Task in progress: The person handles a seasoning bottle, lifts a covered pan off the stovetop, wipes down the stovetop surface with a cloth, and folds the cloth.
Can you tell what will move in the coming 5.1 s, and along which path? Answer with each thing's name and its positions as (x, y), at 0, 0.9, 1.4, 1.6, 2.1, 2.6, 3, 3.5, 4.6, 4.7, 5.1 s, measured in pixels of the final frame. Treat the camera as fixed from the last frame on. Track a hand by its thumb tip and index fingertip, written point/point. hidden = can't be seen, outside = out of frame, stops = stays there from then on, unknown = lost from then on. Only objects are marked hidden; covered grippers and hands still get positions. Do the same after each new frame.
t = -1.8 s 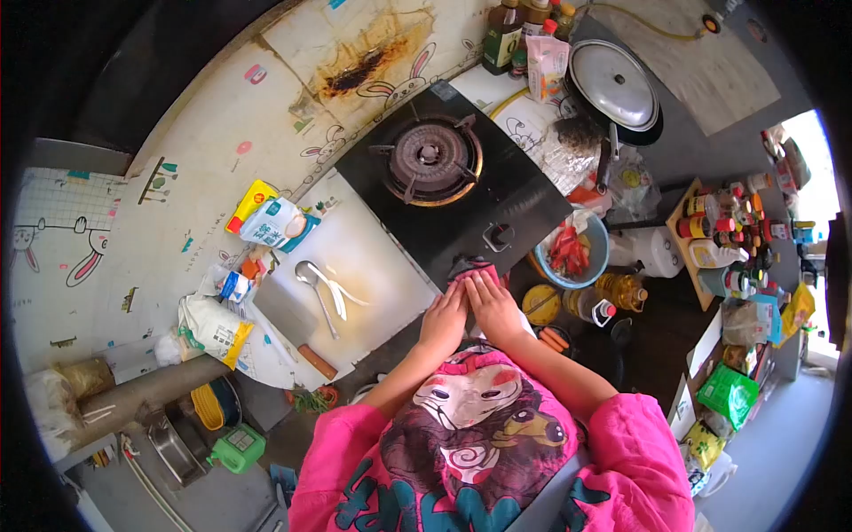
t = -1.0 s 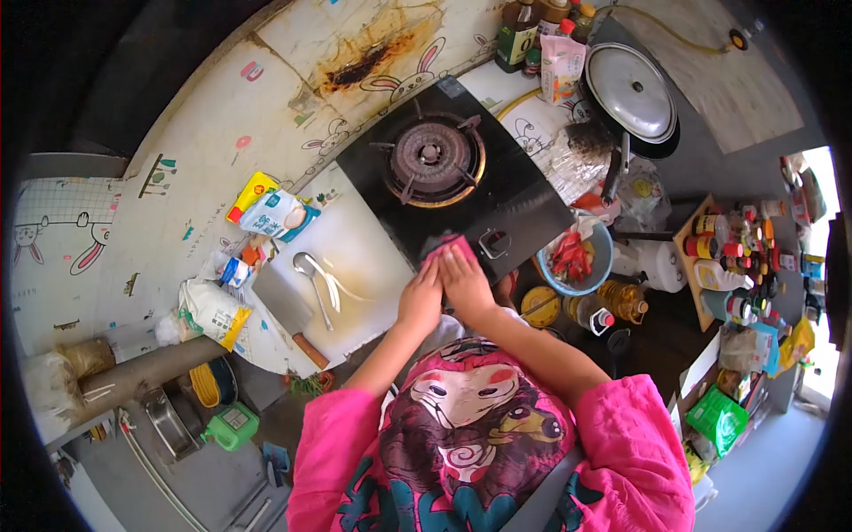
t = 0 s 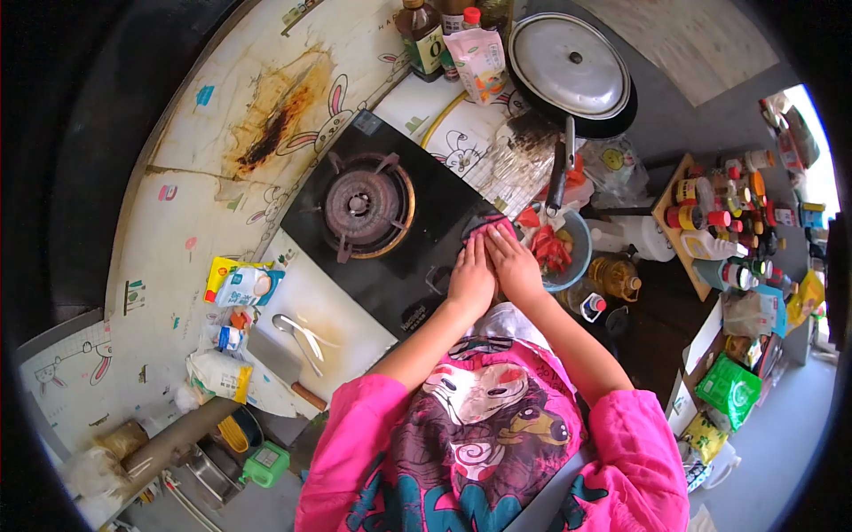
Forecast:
pink and grey cleaning cloth: (489, 230) (460, 237) (460, 178) (493, 197) (437, 236) (438, 241) (431, 276) (398, 270) (457, 246) (466, 243) (479, 217)
left hand: (486, 269)/(484, 237) (459, 273)/(451, 243) (466, 207)/(469, 179) (444, 240)/(444, 212) (449, 285)/(432, 266) (448, 286)/(431, 270) (446, 288)/(431, 274) (442, 303)/(426, 279) (426, 297)/(410, 255) (425, 297)/(410, 255) (429, 297)/(425, 258)
right hand: (495, 255)/(488, 230) (469, 265)/(454, 240) (487, 198)/(477, 177) (511, 217)/(502, 193) (464, 251)/(440, 245) (461, 258)/(442, 244) (444, 282)/(436, 269) (418, 274)/(400, 262) (470, 266)/(451, 248) (480, 266)/(462, 247) (492, 242)/(476, 224)

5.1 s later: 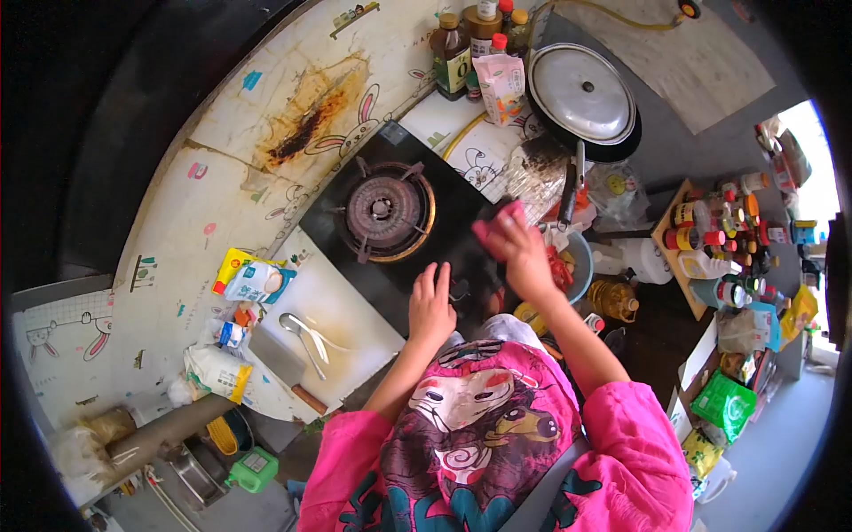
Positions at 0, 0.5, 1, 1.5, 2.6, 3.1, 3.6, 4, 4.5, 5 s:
pink and grey cleaning cloth: (498, 226) (494, 216) (480, 223) (496, 248) (503, 266) (487, 253) (461, 222) (435, 183) (429, 162) (436, 171)
left hand: (447, 300)/(446, 261) (463, 294)/(456, 266) (463, 279)/(445, 262) (466, 284)/(447, 261) (466, 290)/(453, 261) (449, 308)/(440, 279) (447, 269)/(435, 252) (459, 243)/(447, 229) (467, 239)/(450, 217) (460, 234)/(452, 214)
right hand: (509, 250)/(495, 232) (488, 245)/(483, 217) (477, 255)/(464, 239) (497, 284)/(483, 270) (490, 291)/(478, 278) (478, 279)/(463, 260) (462, 249)/(447, 232) (446, 195)/(432, 177) (438, 171)/(424, 159) (450, 174)/(430, 164)

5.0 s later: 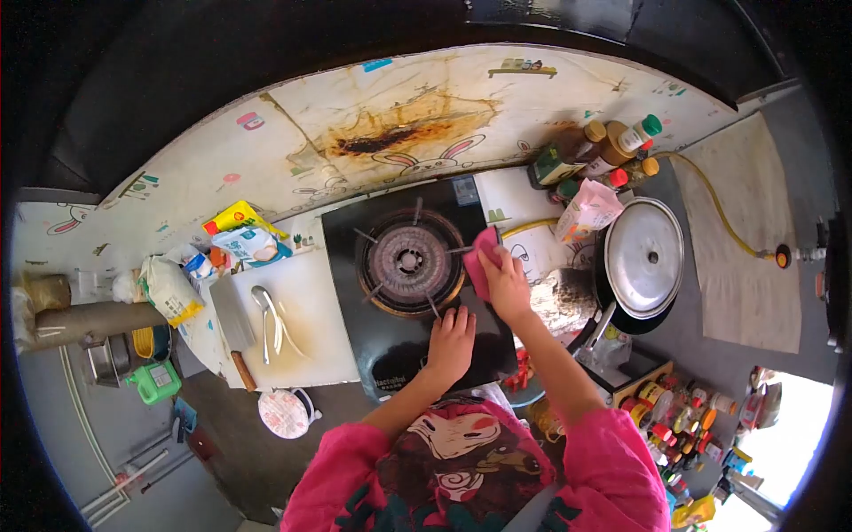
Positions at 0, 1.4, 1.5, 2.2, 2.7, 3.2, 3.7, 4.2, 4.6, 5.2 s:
pink and grey cleaning cloth: (483, 261) (448, 193) (452, 189) (400, 201) (363, 222) (385, 211) (360, 230) (336, 261) (343, 300) (367, 350)
left hand: (468, 333)/(471, 310) (463, 223)/(462, 198) (472, 211)/(469, 192) (380, 188)/(377, 190) (341, 226)/(343, 224) (367, 201)/(377, 191) (336, 223)/(344, 219) (333, 288)/(329, 283) (339, 330)/(339, 320) (358, 369)/(359, 354)
right hand: (493, 272)/(482, 250) (460, 198)/(458, 182) (477, 206)/(472, 199) (382, 157)/(395, 181) (324, 193)/(349, 216) (365, 180)/(388, 190) (337, 213)/(354, 213) (336, 298)/(337, 284) (351, 337)/(354, 329) (379, 363)/(373, 354)

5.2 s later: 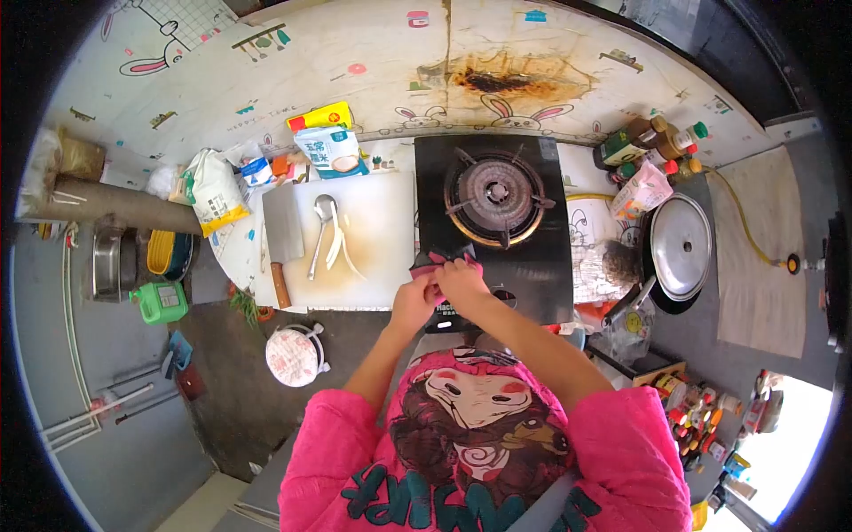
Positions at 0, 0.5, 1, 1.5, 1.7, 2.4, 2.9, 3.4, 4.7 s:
pink and grey cleaning cloth: (442, 266) (452, 325) (454, 264) (447, 233) (474, 253) (446, 293) (467, 266) (522, 256) (556, 257)
left hand: (430, 283)/(435, 268) (446, 333)/(450, 322) (441, 277)/(441, 249) (437, 246)/(448, 223) (468, 270)/(481, 246) (431, 310)/(443, 289) (458, 286)/(461, 270) (520, 287)/(521, 261) (542, 270)/(547, 267)
right hand: (449, 284)/(445, 273) (460, 334)/(461, 328) (469, 275)/(458, 256) (451, 270)/(451, 242) (475, 287)/(482, 261) (462, 313)/(455, 297) (480, 288)/(476, 278) (527, 283)/(528, 264) (561, 273)/(557, 251)

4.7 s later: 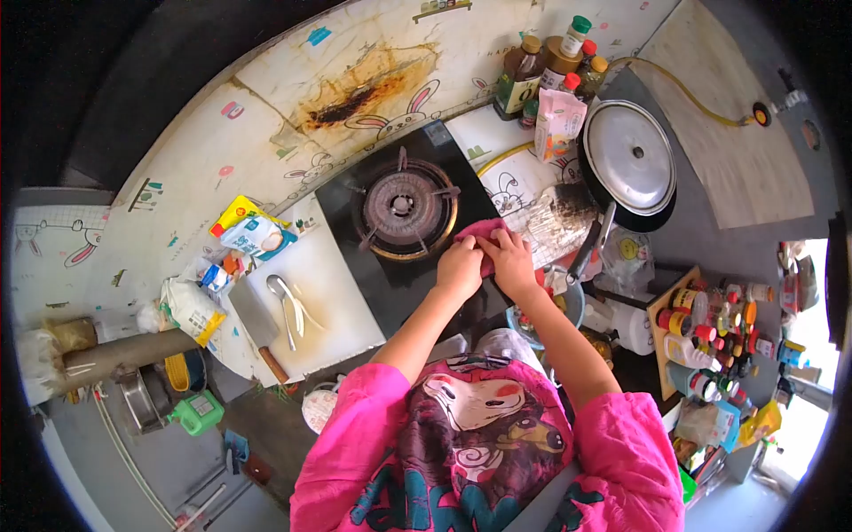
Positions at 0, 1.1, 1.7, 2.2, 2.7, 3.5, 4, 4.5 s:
pink and grey cleaning cloth: (483, 239) (414, 343) (400, 319) (483, 323) (394, 343) (497, 309) (447, 332) (514, 292)
left hand: (474, 259)/(479, 253) (406, 362)/(411, 353) (378, 346)/(385, 330) (393, 350)/(397, 331) (378, 357)/(378, 349) (417, 350)/(427, 327) (411, 340)/(425, 320) (407, 344)/(422, 325)
right hand: (496, 253)/(482, 234) (422, 362)/(416, 342) (397, 347)/(389, 320) (490, 335)/(478, 320) (403, 360)/(390, 348) (491, 313)/(521, 304) (429, 349)/(464, 333) (515, 301)/(548, 296)

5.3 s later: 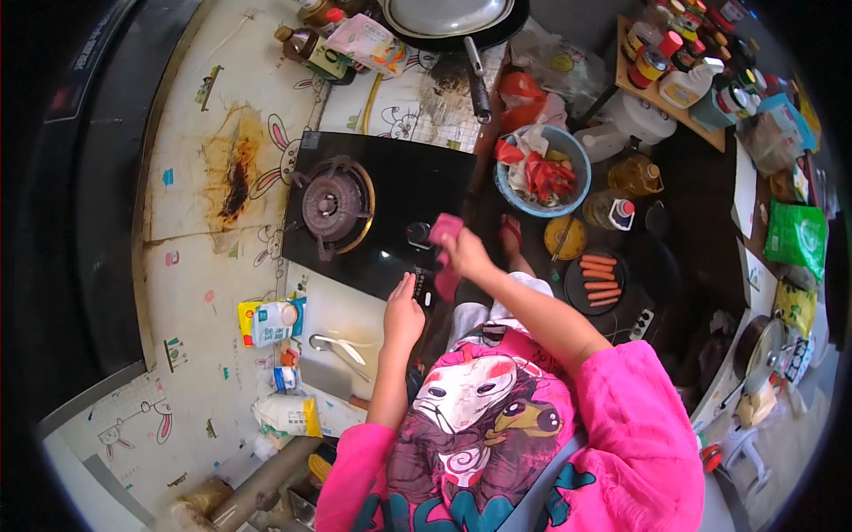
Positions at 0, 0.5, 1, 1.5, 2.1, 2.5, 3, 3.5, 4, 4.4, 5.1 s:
pink and grey cleaning cloth: (446, 249) (449, 222) (445, 160) (421, 138) (422, 156) (377, 88) (381, 130) (400, 112) (399, 103) (399, 96) (390, 141)
left hand: (410, 298)/(410, 272) (421, 293)/(414, 268) (408, 231)/(399, 207) (417, 193)/(396, 169) (416, 179)/(392, 161) (417, 156)/(385, 134) (417, 155)/(385, 135) (418, 157)/(386, 135) (418, 156)/(386, 136) (419, 156)/(387, 135) (405, 200)/(385, 178)
right hand: (443, 229)/(451, 234) (445, 226)/(462, 217) (455, 157)/(454, 136) (394, 141)/(387, 131) (430, 148)/(427, 144) (391, 85)/(379, 72) (392, 120)/(377, 121) (400, 101)/(388, 106) (462, 137)/(461, 134) (402, 90)/(398, 91) (394, 133)/(383, 133)

